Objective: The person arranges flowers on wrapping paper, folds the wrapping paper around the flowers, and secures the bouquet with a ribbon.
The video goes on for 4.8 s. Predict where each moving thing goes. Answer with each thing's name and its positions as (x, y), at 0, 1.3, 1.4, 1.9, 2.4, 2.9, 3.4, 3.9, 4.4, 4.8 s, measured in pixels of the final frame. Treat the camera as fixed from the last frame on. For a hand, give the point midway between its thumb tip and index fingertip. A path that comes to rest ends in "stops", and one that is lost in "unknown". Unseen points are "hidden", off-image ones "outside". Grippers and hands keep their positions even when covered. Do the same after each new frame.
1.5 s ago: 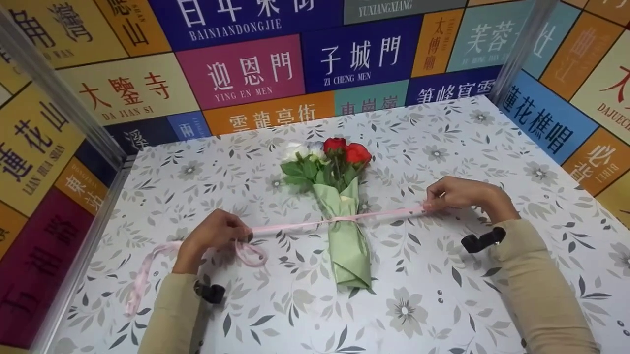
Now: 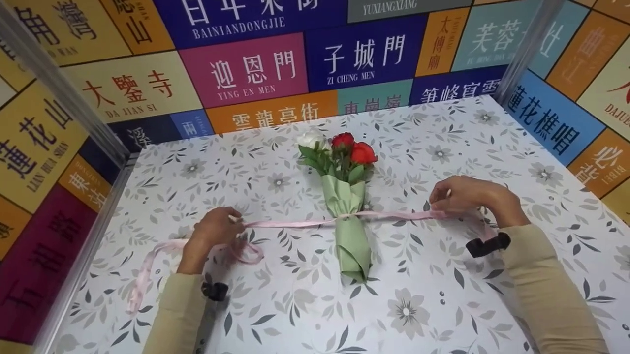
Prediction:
left hand: (251, 218) (304, 204) (306, 200) (314, 195) (313, 194) (313, 195) (316, 197) (317, 198) (319, 197) (324, 197)
right hand: (437, 204) (421, 217) (426, 216) (448, 211) (401, 180) (373, 156) (346, 153) (324, 161) (323, 191) (323, 198)

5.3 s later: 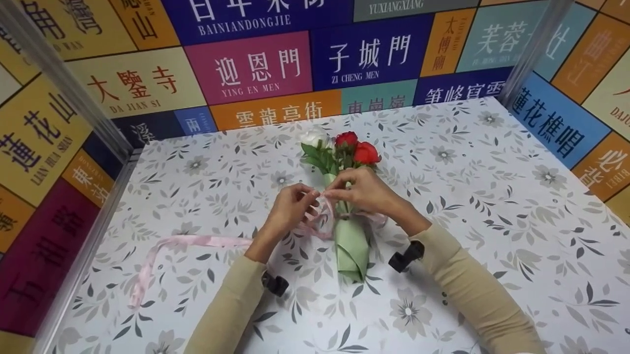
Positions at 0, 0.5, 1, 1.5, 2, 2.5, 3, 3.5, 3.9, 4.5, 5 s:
pink satin ribbon: (330, 213) (331, 214) (330, 219) (340, 217) (347, 213) (341, 215) (337, 214) (342, 215) (343, 214) stops
left hand: (327, 192) (327, 201) (309, 198) (344, 209) (358, 215) (343, 199) (342, 195) (328, 195) (321, 200) (342, 199) (346, 208)
right hand: (332, 191) (338, 188) (343, 183) (345, 183) (345, 186) (339, 191) (351, 210) (386, 220) (404, 217) (404, 213) (403, 210)

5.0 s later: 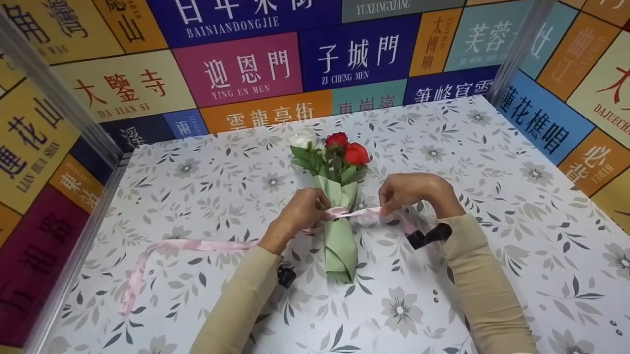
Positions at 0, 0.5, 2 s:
right hand: (393, 209) (367, 190) unknown

